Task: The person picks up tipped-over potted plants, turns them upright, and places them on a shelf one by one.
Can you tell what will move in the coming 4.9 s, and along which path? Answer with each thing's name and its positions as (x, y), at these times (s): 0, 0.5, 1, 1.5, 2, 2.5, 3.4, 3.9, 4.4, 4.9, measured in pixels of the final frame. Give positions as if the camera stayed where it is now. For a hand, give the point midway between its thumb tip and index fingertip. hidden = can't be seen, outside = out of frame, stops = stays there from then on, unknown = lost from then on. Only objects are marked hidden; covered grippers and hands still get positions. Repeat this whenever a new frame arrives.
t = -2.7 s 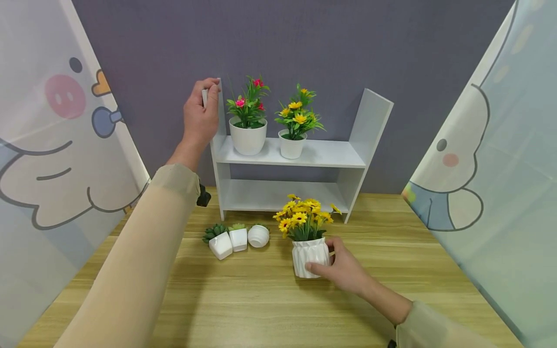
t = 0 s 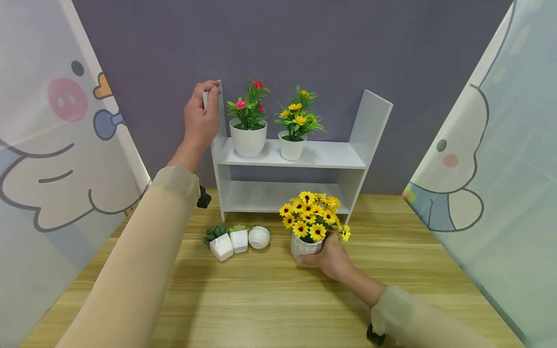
yellow daisies in a ribbed white pot: (310, 229) (310, 229) (310, 229) (312, 228) (328, 206) (340, 189) (357, 141) (353, 132) (350, 130) (348, 126)
right hand: (314, 246) (318, 247) (312, 248) (319, 244) (326, 227) (339, 210) (355, 163) (350, 152) (345, 150) (344, 147)

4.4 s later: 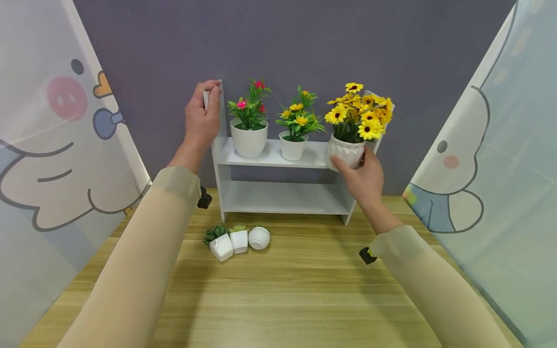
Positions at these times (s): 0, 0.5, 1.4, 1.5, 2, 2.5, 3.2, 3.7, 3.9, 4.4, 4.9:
right hand: (346, 151) (345, 148) (345, 146) (345, 146) (346, 146) (351, 154) (335, 204) (315, 245) (309, 251) (290, 257) (276, 254)

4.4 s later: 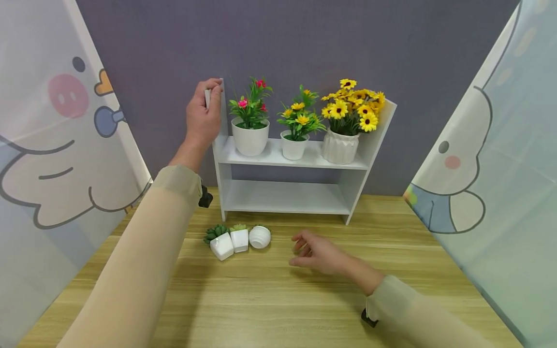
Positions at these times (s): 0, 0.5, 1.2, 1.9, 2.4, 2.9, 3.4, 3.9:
right hand: (291, 256) (277, 253) (265, 246) (263, 242) (261, 238) (260, 241) (263, 248) (267, 253)

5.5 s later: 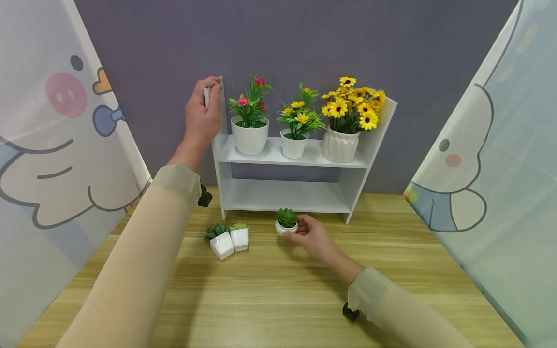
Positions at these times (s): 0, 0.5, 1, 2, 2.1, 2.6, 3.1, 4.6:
green succulent in a round white pot: (287, 222) (312, 209) (333, 201) (335, 197) stops
right hand: (287, 230) (314, 216) (337, 206) (339, 203) (338, 203) (338, 202) (341, 203) (289, 244)

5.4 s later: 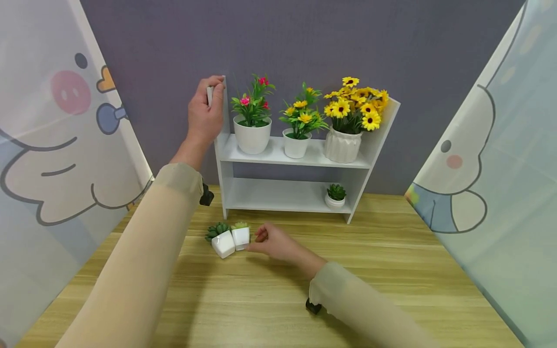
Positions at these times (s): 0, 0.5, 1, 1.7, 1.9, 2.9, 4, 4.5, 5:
pale green succulent in a square white pot: (241, 236) (242, 236) (243, 235) (246, 233) (248, 232) (258, 236) (263, 237) (263, 237) (274, 224)
right hand: (247, 246) (243, 243) (245, 240) (243, 238) (244, 239) (260, 246) (266, 247) (265, 242) (275, 227)

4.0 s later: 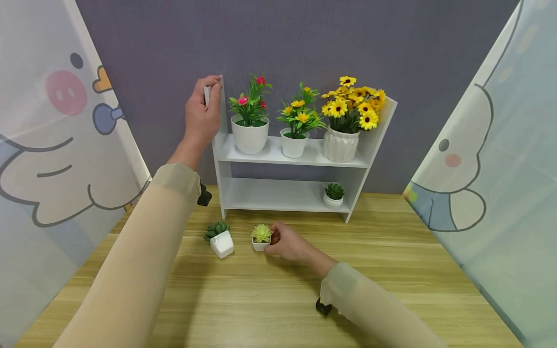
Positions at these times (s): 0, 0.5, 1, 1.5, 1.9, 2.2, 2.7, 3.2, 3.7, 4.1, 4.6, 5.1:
pale green succulent in a square white pot: (261, 237) (262, 237) (272, 224) (286, 205) (292, 199) (292, 198) stops
right hand: (264, 247) (263, 242) (274, 226) (288, 208) (294, 202) (294, 200) (294, 198) (294, 197) (297, 202) (303, 215) (290, 245) (255, 252)

